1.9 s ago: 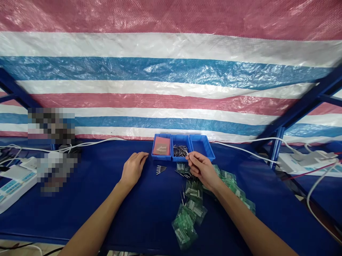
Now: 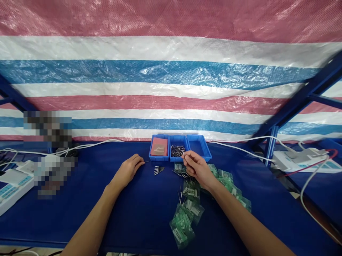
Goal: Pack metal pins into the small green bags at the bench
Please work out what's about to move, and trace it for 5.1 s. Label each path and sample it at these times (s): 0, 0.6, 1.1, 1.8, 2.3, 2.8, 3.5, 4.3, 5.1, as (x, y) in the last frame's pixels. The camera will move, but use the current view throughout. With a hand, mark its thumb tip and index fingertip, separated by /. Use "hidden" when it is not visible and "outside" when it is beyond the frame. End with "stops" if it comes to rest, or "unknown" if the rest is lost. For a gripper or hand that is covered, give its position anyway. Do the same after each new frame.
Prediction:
thin metal pin: (147, 162) (151, 164) (152, 164) (153, 164) (153, 164) (154, 164) (157, 166) stops
left hand: (144, 161)/(145, 164) (148, 164)/(151, 165) (149, 164)/(152, 164) (150, 165)/(153, 165) (150, 165)/(152, 165) (150, 164)/(151, 165) (155, 170)/(156, 172) (158, 176)/(152, 180) (157, 176)/(151, 180)
right hand: (185, 156)/(183, 158) (184, 158)/(184, 159) (180, 162)/(181, 163) (180, 161)/(181, 161) (181, 160)/(181, 162) stops

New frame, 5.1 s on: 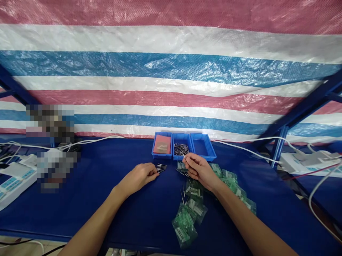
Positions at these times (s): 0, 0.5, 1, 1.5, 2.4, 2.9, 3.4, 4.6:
left hand: (159, 173)/(154, 177) (157, 173)/(155, 177) (159, 172)/(155, 175) (160, 172)/(155, 175) (157, 166)/(156, 168) (158, 166)/(156, 168) (162, 171)/(155, 178) (160, 177)/(161, 180)

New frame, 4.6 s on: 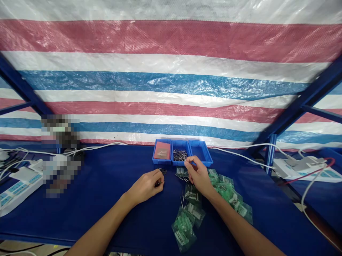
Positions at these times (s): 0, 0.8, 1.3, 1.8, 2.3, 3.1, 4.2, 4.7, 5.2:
thin metal pin: (184, 159) (185, 159) (184, 159) (186, 160) (182, 160) (186, 160) (189, 160) (188, 167) (195, 166)
left hand: (161, 182)/(162, 184) (162, 181)/(160, 181) (162, 181)/(161, 182) (166, 182)/(165, 182) (166, 180)/(166, 181) (166, 178)/(165, 177) (168, 174)/(172, 161) (170, 176)/(174, 166) (173, 187)/(170, 170)
right hand: (185, 161)/(187, 164) (186, 160)/(185, 163) (186, 161)/(185, 164) (188, 163)/(188, 163) (186, 165)/(184, 165) (190, 163)/(186, 163) (194, 163)/(190, 164) (194, 170)/(191, 171) (202, 170)/(195, 169)

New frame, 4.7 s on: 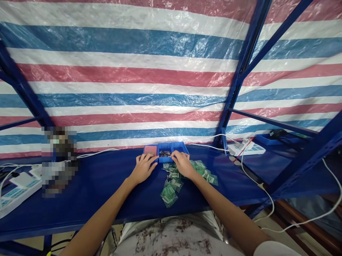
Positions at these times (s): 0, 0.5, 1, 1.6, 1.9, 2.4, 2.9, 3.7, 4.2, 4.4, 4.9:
thin metal pin: (170, 156) (173, 151) (175, 151) (173, 154) (174, 152) stops
left hand: (157, 163)/(160, 157) (159, 170)/(157, 160) (157, 165)/(155, 157) (156, 164)/(156, 157) (156, 164)/(155, 157) stops

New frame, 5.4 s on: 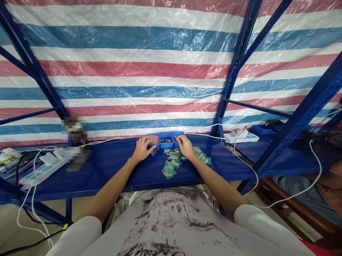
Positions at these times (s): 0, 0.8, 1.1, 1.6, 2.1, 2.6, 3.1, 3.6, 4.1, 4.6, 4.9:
left hand: (155, 146)/(154, 141) (155, 146)/(154, 141) (155, 145)/(154, 141) (155, 146)/(154, 142) (161, 155)/(158, 150) (158, 153)/(155, 151) stops
right hand: (178, 138)/(176, 140) (176, 139)/(175, 140) (173, 139)/(174, 142) (174, 138)/(174, 141) (167, 152)/(169, 150) (169, 150)/(168, 152) (167, 152)/(167, 154) (166, 152)/(167, 155) (165, 152)/(167, 155) (167, 147)/(167, 151) (169, 144)/(167, 148)

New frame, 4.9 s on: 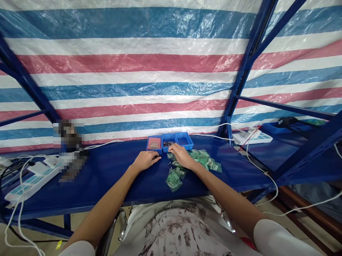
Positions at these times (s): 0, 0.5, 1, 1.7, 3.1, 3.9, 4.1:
right hand: (173, 149)/(170, 153) (173, 147)/(175, 147) (174, 146)/(175, 144) (174, 144)/(176, 145) (176, 142)/(178, 144) (175, 142)/(178, 148) (176, 142)/(175, 144)

